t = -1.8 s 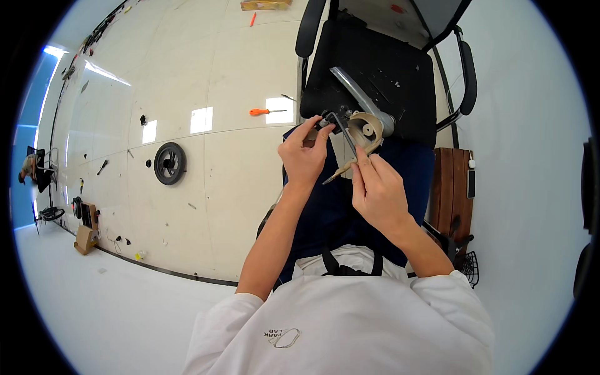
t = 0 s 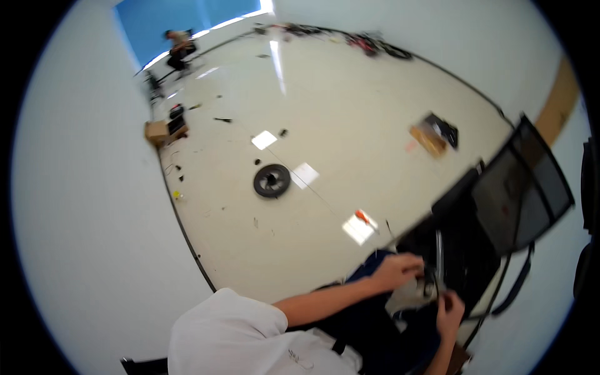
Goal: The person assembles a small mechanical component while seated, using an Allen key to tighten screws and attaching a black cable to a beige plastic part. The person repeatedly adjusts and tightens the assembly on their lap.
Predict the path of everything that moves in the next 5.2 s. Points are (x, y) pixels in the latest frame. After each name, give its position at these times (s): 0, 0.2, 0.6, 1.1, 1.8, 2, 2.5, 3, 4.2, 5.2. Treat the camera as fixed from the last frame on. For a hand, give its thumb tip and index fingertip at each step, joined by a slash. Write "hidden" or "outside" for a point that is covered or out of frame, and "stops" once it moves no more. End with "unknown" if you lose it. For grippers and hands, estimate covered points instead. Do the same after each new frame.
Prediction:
black Allen key: (438, 289) (431, 275) (427, 240) (439, 280) (433, 247) (432, 247) hidden hidden (444, 285) (440, 280)
right hand: (442, 297)/(442, 295) (436, 284)/(436, 279) (423, 233)/(442, 209) (429, 293)/(451, 260) (423, 250)/(440, 227) (421, 246)/(434, 235) (425, 234)/(418, 235) (422, 231)/(418, 248) (450, 294)/(453, 292) (448, 279)/(443, 280)

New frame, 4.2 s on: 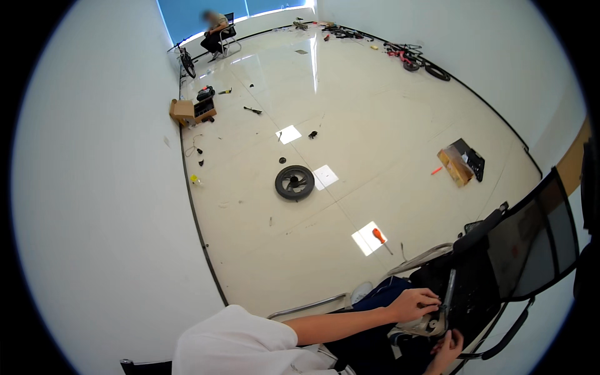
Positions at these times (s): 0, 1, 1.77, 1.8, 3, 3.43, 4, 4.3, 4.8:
black Allen key: (446, 321) (444, 316) hidden hidden (449, 306) (434, 321) (443, 319) (447, 318) (449, 304)
right hand: (450, 331)/(453, 329) (452, 317)/(447, 316) (426, 319)/(429, 310) (420, 326)/(425, 316) (452, 308)/(450, 299) (402, 339)/(416, 326) (415, 307)/(418, 295) (441, 328)/(443, 320) (426, 323)/(425, 313)

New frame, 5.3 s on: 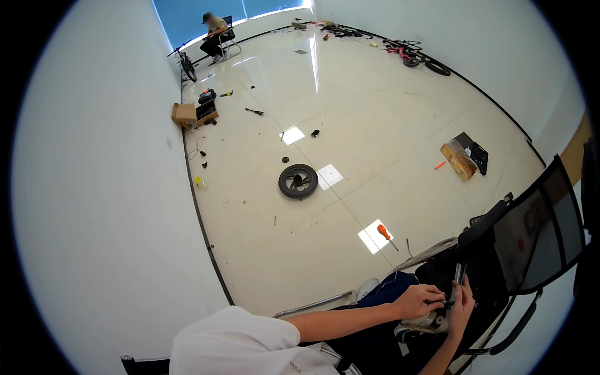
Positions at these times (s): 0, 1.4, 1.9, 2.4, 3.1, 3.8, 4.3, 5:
black Allen key: (457, 286) (457, 291) (445, 327) (427, 313) (437, 318) (445, 323) (438, 328) (429, 335)
left hand: (439, 305)/(442, 300) (434, 309)/(440, 302) (435, 308)/(441, 301) (432, 312)/(440, 305) (437, 312)/(442, 306) (435, 312)/(441, 305) (435, 317)/(442, 310) (433, 311)/(439, 306)
right hand: (460, 289)/(459, 281) (457, 277)/(462, 262) (441, 339)/(440, 341) (426, 326)/(431, 317) (462, 310)/(460, 313) (430, 347)/(447, 323) (436, 311)/(441, 311) (409, 349)/(412, 355)

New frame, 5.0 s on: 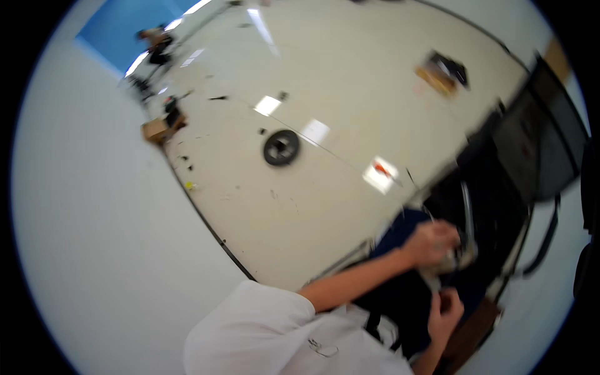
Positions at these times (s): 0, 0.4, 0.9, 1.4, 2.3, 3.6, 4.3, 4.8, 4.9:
beige bicycle fork with metal tube and black brake caliper: (461, 251) (450, 256) (463, 250) stops
black Allen key: (452, 272) (464, 252) (476, 228) (466, 252) (469, 245) (448, 276) (443, 278) (456, 269) (455, 272)
right hand: (435, 291)/(439, 296) (453, 233)/(458, 225) (486, 201)/(482, 207) (464, 265)/(466, 271) (470, 246)/(467, 240) (462, 251)/(458, 245) (461, 245)/(455, 242) (467, 253)/(466, 242) (464, 268)/(464, 252)

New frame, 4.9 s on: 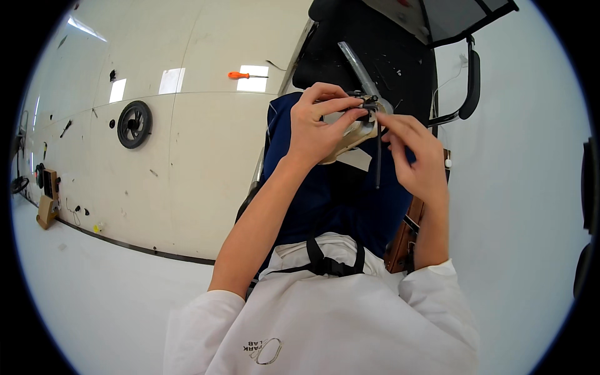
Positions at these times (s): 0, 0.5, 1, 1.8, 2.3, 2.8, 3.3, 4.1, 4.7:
beige bicycle fork with metal tube and black brake caliper: (371, 114) (363, 115) (371, 113) (374, 110) (424, 131) (435, 140) (443, 141) (441, 136) (434, 129)
black Allen key: (379, 150) (382, 122) (384, 99) (374, 130) (442, 170) (456, 172) (455, 176) (457, 169) (468, 165)
left hand: (357, 113)/(357, 100) (356, 121)/(357, 103) (358, 117)/(360, 102) (348, 125)/(356, 108) (432, 122)/(442, 115) (445, 127)/(459, 120) (457, 136)/(470, 131) (458, 137)/(465, 133) (455, 129)/(463, 124)
right hand: (389, 141)/(378, 121) (355, 113)/(360, 104) (383, 88)/(377, 77) (372, 126)/(367, 121) (459, 130)/(447, 125) (468, 132)/(458, 129) (472, 134)/(463, 135) (472, 143)/(463, 132) (456, 190)/(463, 173)

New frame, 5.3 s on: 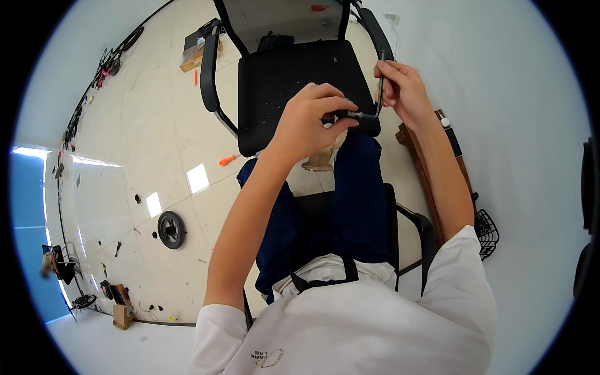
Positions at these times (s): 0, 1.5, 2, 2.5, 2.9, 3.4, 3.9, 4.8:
beige bicycle fork with metal tube and black brake caliper: (326, 133) (324, 137) (317, 136) (321, 138) (310, 140) (333, 126) (349, 104) (349, 112)
black Allen key: (381, 89) (377, 82) (366, 64) (382, 84) (381, 137) (395, 136) (427, 96) (432, 94)
left hand: (350, 122)/(352, 109) (359, 120)/(360, 112) (348, 119)/(352, 108) (354, 119)/(357, 108) (341, 116)/(343, 106) (352, 112)/(362, 96) (367, 87)/(371, 70) (365, 97)/(362, 76)
right hand: (382, 59)/(377, 76) (372, 55)/(368, 72) (365, 63)/(362, 81) (373, 87)/(376, 100) (367, 128)/(365, 121) (378, 115)/(376, 106) (397, 93)/(395, 86) (399, 90)/(394, 83)

